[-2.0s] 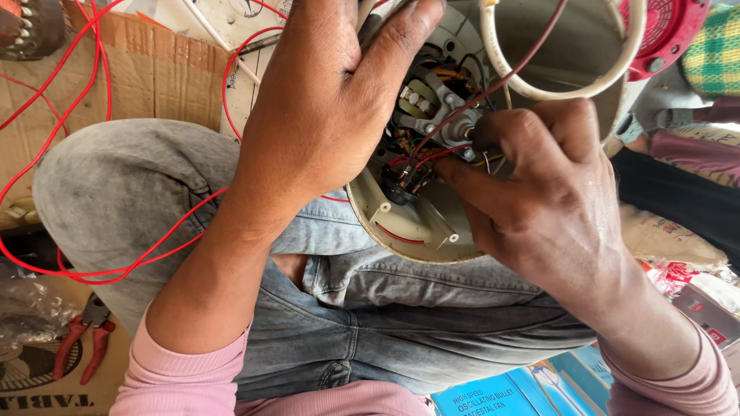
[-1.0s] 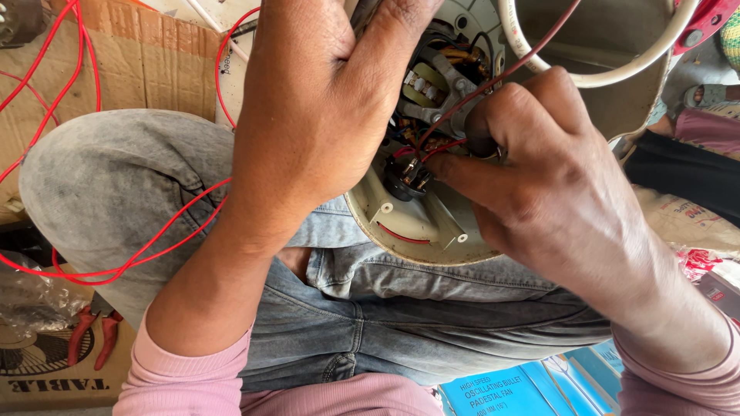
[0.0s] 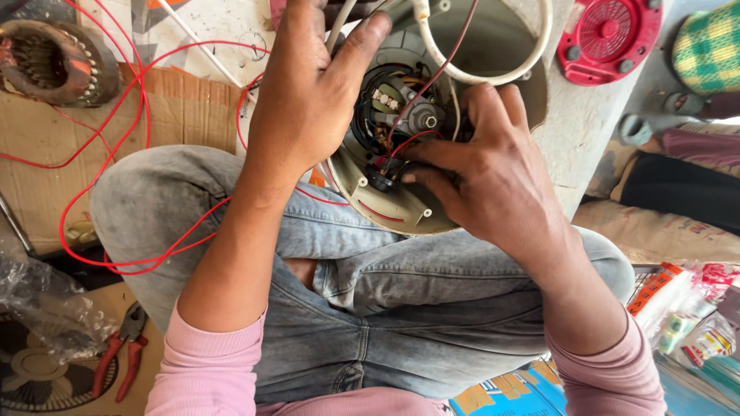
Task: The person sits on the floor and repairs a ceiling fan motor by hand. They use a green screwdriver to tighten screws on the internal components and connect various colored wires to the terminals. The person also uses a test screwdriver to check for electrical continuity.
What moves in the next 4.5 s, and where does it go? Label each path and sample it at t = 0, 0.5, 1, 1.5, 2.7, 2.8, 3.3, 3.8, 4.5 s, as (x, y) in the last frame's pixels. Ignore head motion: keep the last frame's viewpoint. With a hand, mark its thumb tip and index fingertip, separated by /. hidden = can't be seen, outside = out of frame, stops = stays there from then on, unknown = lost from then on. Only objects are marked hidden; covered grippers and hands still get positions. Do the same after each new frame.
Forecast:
left hand: (381, 22)/outside (376, 31)/(356, 11) (380, 30)/(363, 15) (374, 28)/(361, 14) (367, 38)/(354, 57) (367, 40)/(346, 65) (360, 53)/(348, 74) (369, 44)/(349, 66) (375, 39)/(346, 80)
right hand: (418, 182)/(411, 150) (412, 170)/(410, 143) (411, 171)/(409, 146) (423, 181)/(411, 154) (425, 166)/(406, 145) (422, 165)/(405, 147) (417, 167)/(400, 148) (404, 178)/(391, 150) (440, 190)/(421, 170)

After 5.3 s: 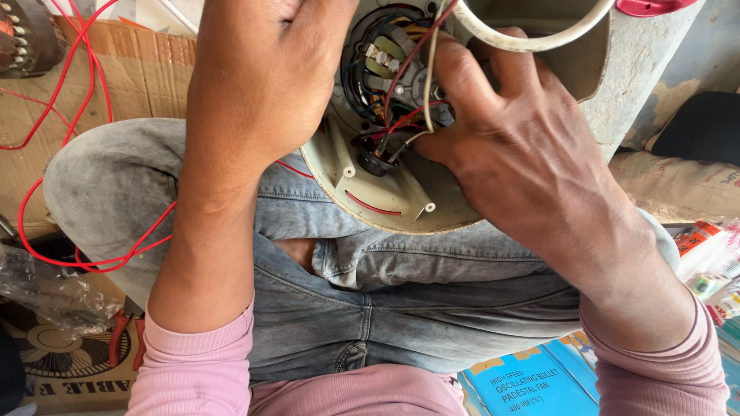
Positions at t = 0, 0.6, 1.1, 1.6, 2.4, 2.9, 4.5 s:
beige motor housing with motor and wires: (439, 69) (440, 74) (439, 69) (436, 67) (429, 80) (434, 77) (370, 65)
left hand: outside/(337, 12) outside outside outside outside outside/(307, 25) outside
right hand: (449, 157)/(415, 146) (484, 191)/(464, 162) (463, 163)/(462, 176) (451, 161)/(447, 160) (452, 164)/(422, 134) (451, 157)/(423, 131) (407, 144)/(373, 123)

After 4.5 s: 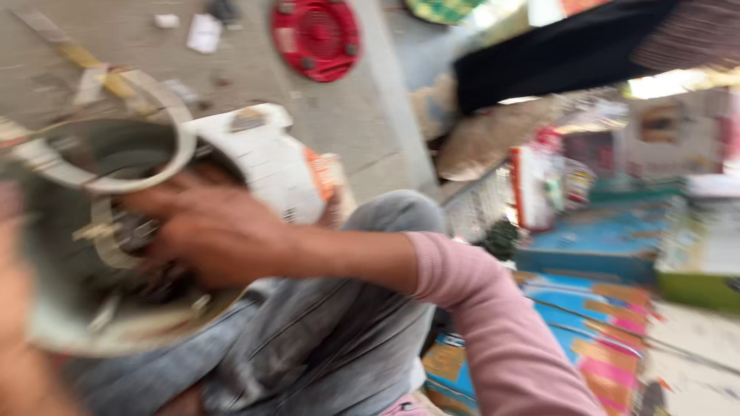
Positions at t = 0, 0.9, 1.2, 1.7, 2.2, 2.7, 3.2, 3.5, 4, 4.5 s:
beige motor housing with motor and wires: (127, 231) (151, 212) (138, 217) stops
left hand: (42, 197)/(2, 193) (52, 242)/outside outside outside outside (197, 238)/(132, 171) (217, 218)/(192, 191) (197, 216)/(167, 190) (238, 235)/(204, 224) (201, 221)/(184, 209)
right hand: (192, 262)/(148, 269) (251, 203)/(216, 207) (249, 227)/(219, 232) (231, 224)/(216, 213) (212, 229)/(203, 214) (224, 202)/(202, 179) (232, 169)/(208, 158) (210, 170)/(195, 163) outside (233, 193)/(168, 162)

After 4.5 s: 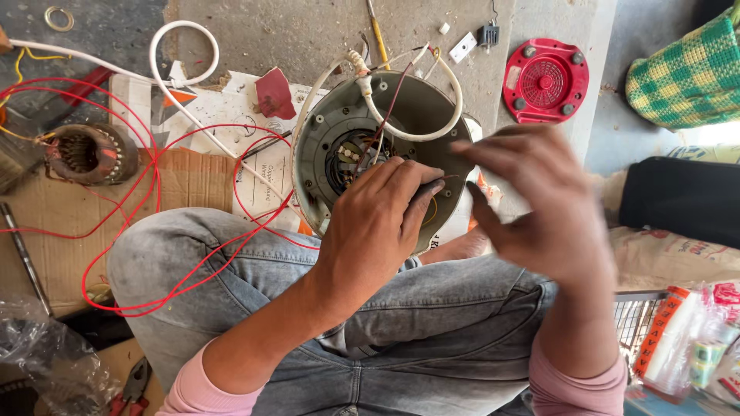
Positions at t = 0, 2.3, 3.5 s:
left hand: (433, 194)/(430, 178) (397, 162)/(397, 151) (493, 208)/(494, 185)
right hand: (473, 186)/(468, 141) (583, 91)/(607, 69) (479, 100)/(504, 57)

